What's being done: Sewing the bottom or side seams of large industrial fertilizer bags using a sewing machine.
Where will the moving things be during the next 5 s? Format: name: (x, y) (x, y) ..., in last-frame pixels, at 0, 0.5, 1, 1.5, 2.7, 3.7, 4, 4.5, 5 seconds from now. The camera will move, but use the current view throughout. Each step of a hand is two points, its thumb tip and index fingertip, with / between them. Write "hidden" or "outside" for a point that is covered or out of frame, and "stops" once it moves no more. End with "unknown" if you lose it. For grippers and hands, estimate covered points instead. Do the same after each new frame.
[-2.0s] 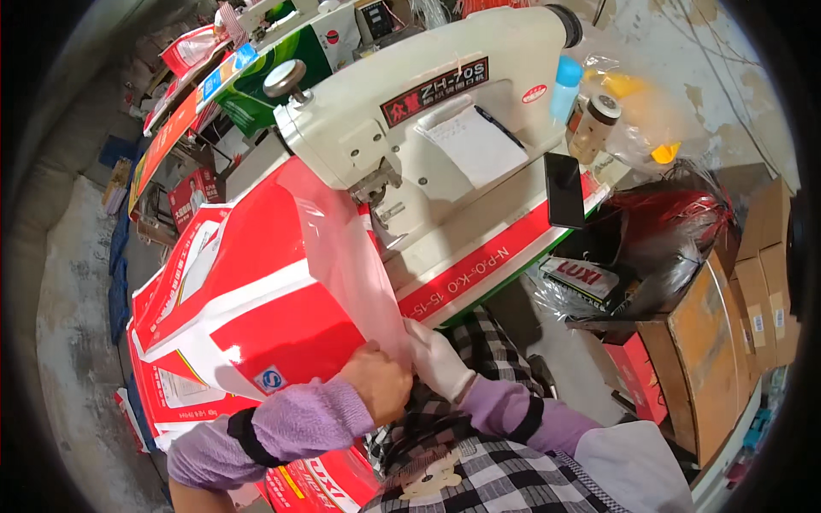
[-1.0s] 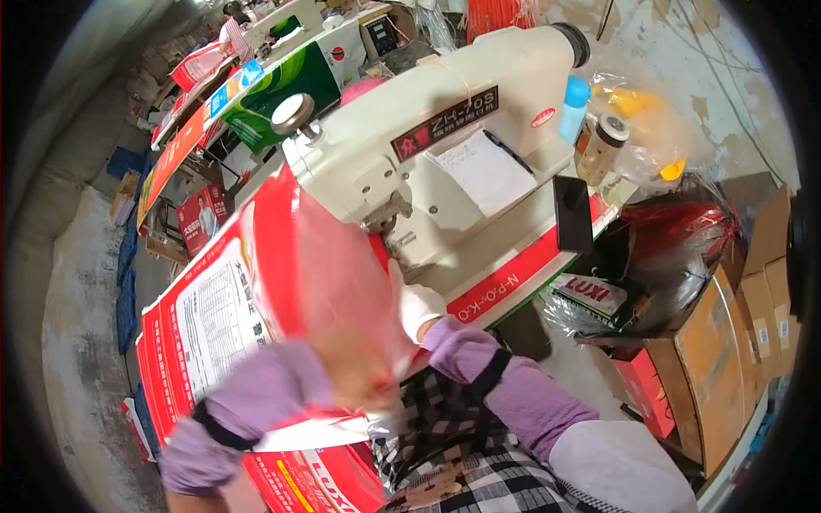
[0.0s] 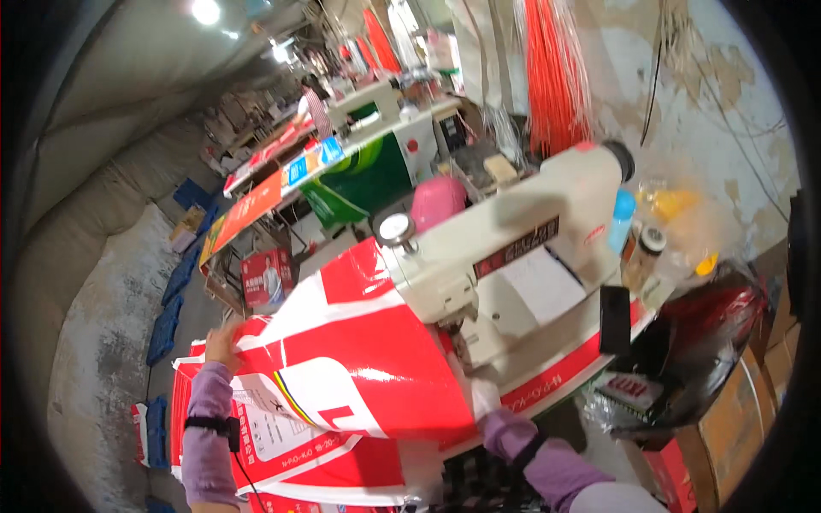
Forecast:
red and white LUXI fertilizer bag: (346, 353) (310, 335) (318, 404) (336, 430) (292, 374) (254, 466) outside outside outside
left hand: (241, 353)/(244, 331) (134, 309)/(135, 302) (241, 441)/(234, 400) (419, 373)/(417, 352) (273, 454)/(272, 436) outside outside outside outside
right hand: (452, 390)/(455, 374) (445, 439)/(437, 421) (419, 506)/(412, 497) (474, 485)/(484, 488) (401, 449)/(419, 444) (430, 427)/(429, 420) (374, 492)/(356, 482) (398, 466)/(395, 463) (418, 486)/(417, 481)

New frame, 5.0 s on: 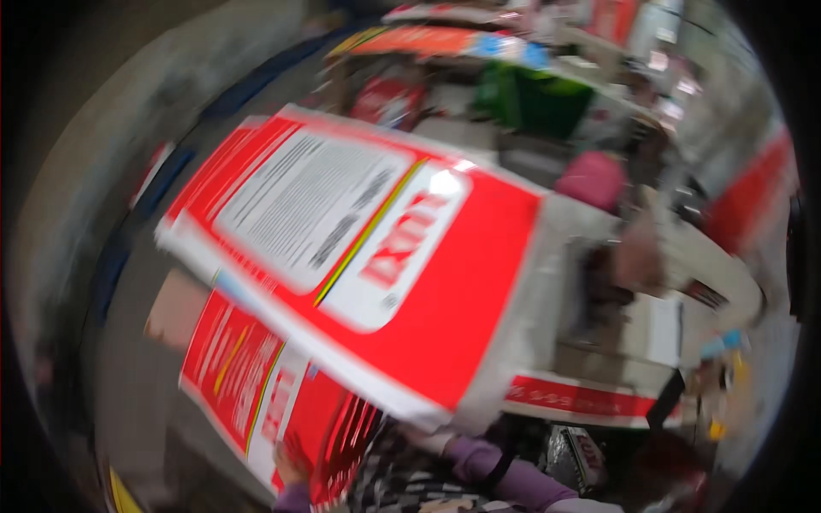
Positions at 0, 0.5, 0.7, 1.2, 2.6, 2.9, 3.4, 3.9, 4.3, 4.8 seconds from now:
red and white LUXI fertilizer bag: (359, 237) (359, 237) (332, 241) (335, 241) (323, 293) (323, 306) (276, 314) (382, 314) (465, 327) (472, 306)
left hand: (301, 459)/(290, 448) (465, 400)/(457, 387) (468, 385)/(459, 385) (428, 370)/(429, 375) (289, 496)/(301, 482) (264, 493)/(281, 484) (242, 503)/(243, 495) (450, 188)/(470, 184) (539, 275)/(552, 283) (548, 333)/(556, 320)
right hand: (403, 430)/(401, 421) (438, 476)/(428, 469) (512, 396)/(511, 385) (485, 387)/(503, 371) (514, 302)/(523, 294) (553, 336)/(565, 316) (517, 333)/(517, 317) (532, 454)/(535, 431) (540, 491)/(542, 479) (531, 463)/(539, 436)

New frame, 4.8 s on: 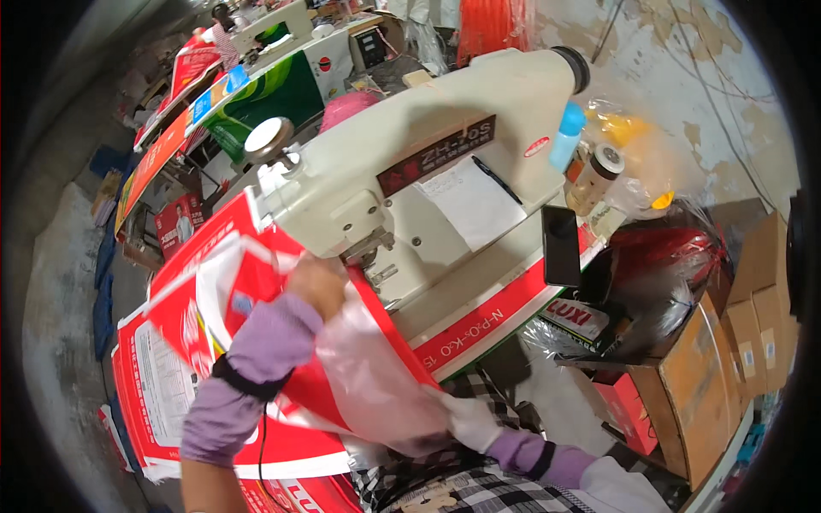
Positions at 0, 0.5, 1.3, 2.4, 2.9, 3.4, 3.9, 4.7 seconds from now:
red and white LUXI fertilizer bag: (282, 340) (232, 344) (264, 365) (261, 349) (265, 348) (269, 345) (264, 343) (237, 341)
left hand: (343, 313)/(346, 294) (345, 459)/(344, 448) (392, 482)/(398, 472) (371, 441)/(370, 450) (379, 410)/(393, 408) (408, 468)/(396, 458) (424, 462)/(424, 447) (181, 415)/(141, 391)
right hand: (444, 408)/(426, 385) (344, 381)/(334, 365) (384, 417)/(381, 386) (371, 348)/(362, 336) (389, 396)/(371, 381) (414, 439)/(396, 426) (372, 329)/(375, 285) (370, 323)/(365, 294)

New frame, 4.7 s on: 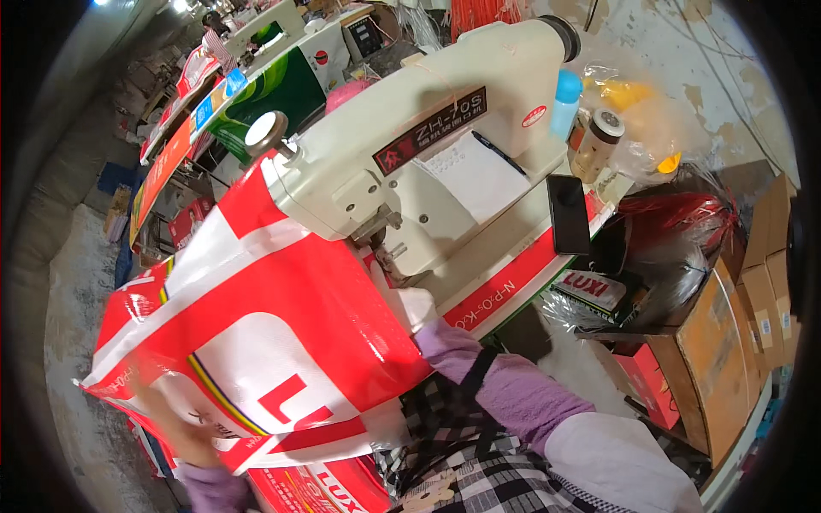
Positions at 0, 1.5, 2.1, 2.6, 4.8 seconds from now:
red and white LUXI fertilizer bag: (257, 327) (243, 390) (244, 400) (258, 388) outside
left hand: (205, 401)/(165, 379) (351, 302)/(339, 276) (367, 285)/(361, 259) (372, 484)/(364, 469) (365, 423)/(345, 420)
right hand: (385, 303)/(379, 275) (414, 429)/(440, 428) (415, 437)/(439, 434) (455, 402)/(458, 397) (415, 493)/(411, 487)

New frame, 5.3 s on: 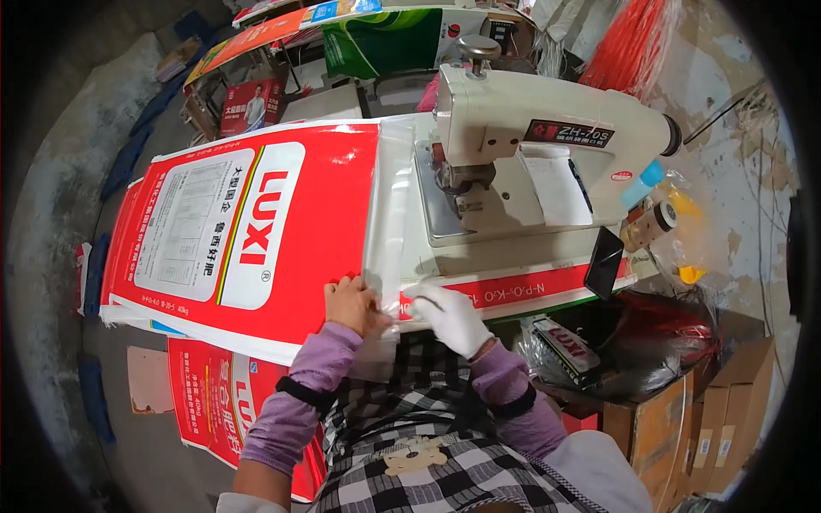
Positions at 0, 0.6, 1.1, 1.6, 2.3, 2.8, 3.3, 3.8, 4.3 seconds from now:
red and white LUXI fertilizer bag: (244, 231) (209, 216) (204, 217) (198, 219) (249, 267) (233, 258) (225, 284) (380, 233) (409, 229)
left hand: (386, 317)/(372, 308) (303, 282)/(308, 280) (338, 295)/(337, 278) (299, 304)/(307, 316) (257, 442)/(258, 431) (239, 431)/(236, 431) (127, 349)/(126, 343) (402, 174)/(418, 174) (404, 183)/(420, 182)
right hand: (421, 303)/(414, 295) (381, 296)/(391, 305) (319, 305)/(326, 304) (331, 335)/(311, 325) (390, 218)/(403, 212) (407, 246)/(402, 235) (325, 342)/(306, 330) (492, 374)/(495, 356) (487, 378)/(481, 363)

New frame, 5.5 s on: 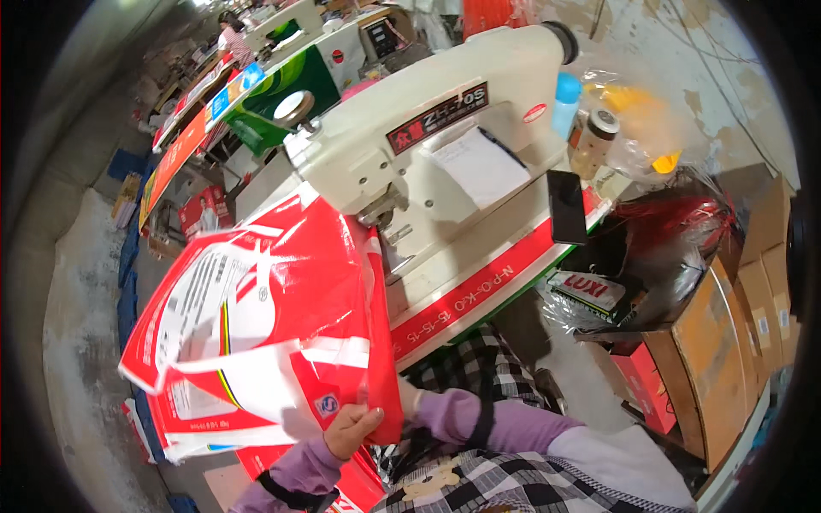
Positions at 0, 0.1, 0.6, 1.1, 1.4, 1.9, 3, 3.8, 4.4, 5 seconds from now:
red and white LUXI fertilizer bag: (269, 321) (283, 317) (295, 310) (288, 290) (276, 292) (270, 293) (245, 294) (243, 305) (234, 315) (267, 319)
left hand: (379, 415)/(384, 428) (383, 403)/(389, 406) (400, 429)/(395, 429) (331, 395)/(333, 392) (419, 392)/(412, 385) (417, 412)/(406, 411) (415, 407)/(401, 401) (402, 368)/(385, 331) (416, 338)/(411, 331) (435, 413)/(429, 404)
right hand: (367, 364)/(359, 354) (387, 347)/(378, 334) (401, 356)/(403, 330) (411, 363)/(407, 319) (403, 293)/(403, 290) (388, 295)/(387, 269) (391, 300)/(401, 274) (405, 340)/(393, 340) (382, 385)/(362, 388) (439, 350)/(429, 331)

